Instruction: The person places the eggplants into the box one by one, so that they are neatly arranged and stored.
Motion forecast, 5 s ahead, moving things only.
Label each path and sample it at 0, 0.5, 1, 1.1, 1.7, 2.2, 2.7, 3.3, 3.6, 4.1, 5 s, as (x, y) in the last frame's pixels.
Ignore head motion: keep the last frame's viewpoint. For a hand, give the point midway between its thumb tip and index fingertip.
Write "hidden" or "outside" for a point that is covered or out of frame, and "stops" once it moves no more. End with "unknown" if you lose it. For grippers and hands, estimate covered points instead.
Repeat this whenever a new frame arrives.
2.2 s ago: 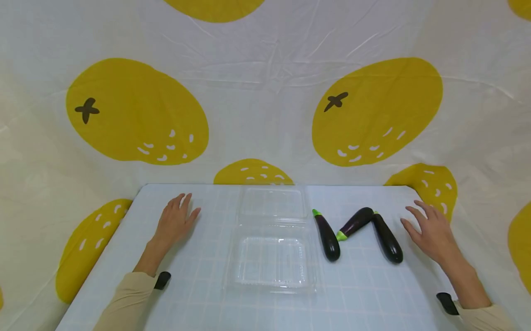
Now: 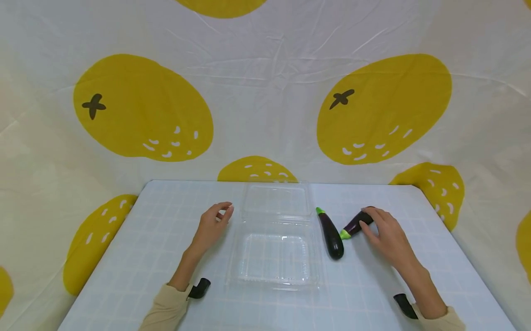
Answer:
dark purple eggplant with green stem: (331, 234) (331, 234) (331, 234) (331, 234) (327, 234) (326, 235) (332, 229) (332, 223) (326, 222) (307, 225) (279, 250)
left hand: (230, 208) (235, 215) (237, 219) stops
right hand: (364, 220) (349, 225) (335, 229) (333, 230) (327, 231) (327, 233) (334, 230) (335, 225) (327, 225) (309, 229) (282, 256)

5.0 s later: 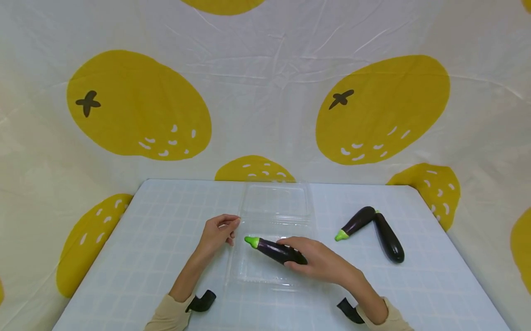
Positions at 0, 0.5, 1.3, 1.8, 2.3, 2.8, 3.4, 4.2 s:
dark purple eggplant with green stem: (278, 251) (273, 268) (272, 273) (276, 267) stops
right hand: (281, 257) (277, 272) (279, 270) (289, 262) (301, 250) (315, 238) (335, 231) (352, 225)

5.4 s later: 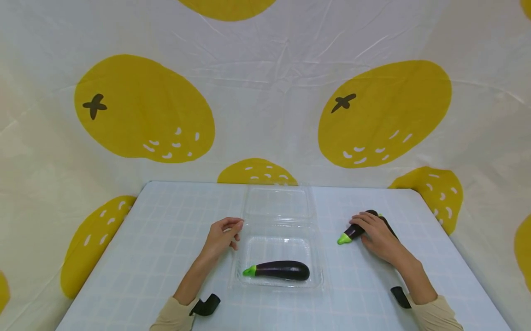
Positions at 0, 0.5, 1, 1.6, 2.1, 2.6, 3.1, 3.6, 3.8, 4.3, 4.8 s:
dark purple eggplant with green stem: (358, 227) (358, 228) (358, 226) (357, 223) (350, 223) (338, 223) (326, 223) (312, 224) (306, 224) (293, 225) (282, 235)
right hand: (358, 231) (358, 232) (356, 230) (356, 226) (347, 227) (337, 227) (324, 227) (310, 230) (304, 231) (291, 232) (279, 241)

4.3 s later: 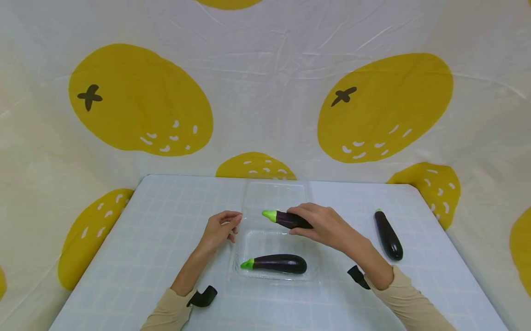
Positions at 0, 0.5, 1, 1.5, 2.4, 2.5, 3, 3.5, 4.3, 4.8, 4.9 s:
dark purple eggplant with green stem: (291, 220) (280, 230) (275, 239) (273, 245) (272, 251) stops
right hand: (289, 227) (277, 235) (271, 244) (268, 250) (267, 254) (267, 254) (267, 250) (273, 246) (297, 235) (319, 230) (323, 229)

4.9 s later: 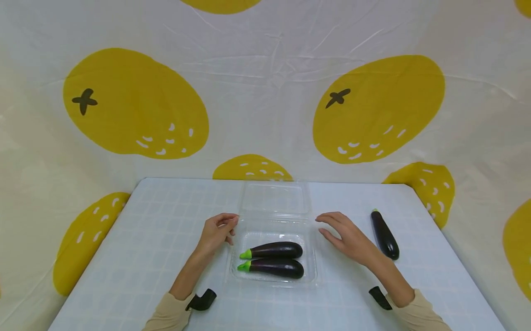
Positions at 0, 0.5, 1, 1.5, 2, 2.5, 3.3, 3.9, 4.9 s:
dark purple eggplant with green stem: (384, 234) (384, 234) (384, 234) (384, 234) (384, 234) (385, 234) (383, 234) (380, 229) (371, 221)
right hand: (319, 230) (341, 228) (360, 227) (374, 229) (380, 233) (383, 234) (385, 234) (382, 232) (374, 224)

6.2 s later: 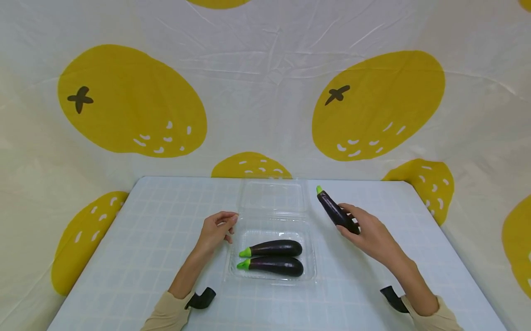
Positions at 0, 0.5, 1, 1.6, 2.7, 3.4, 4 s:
dark purple eggplant with green stem: (337, 212) (320, 215) (305, 217) (287, 221) (273, 232) (275, 236) (273, 237)
right hand: (340, 219) (324, 222) (308, 221) (291, 226) (277, 235) stops

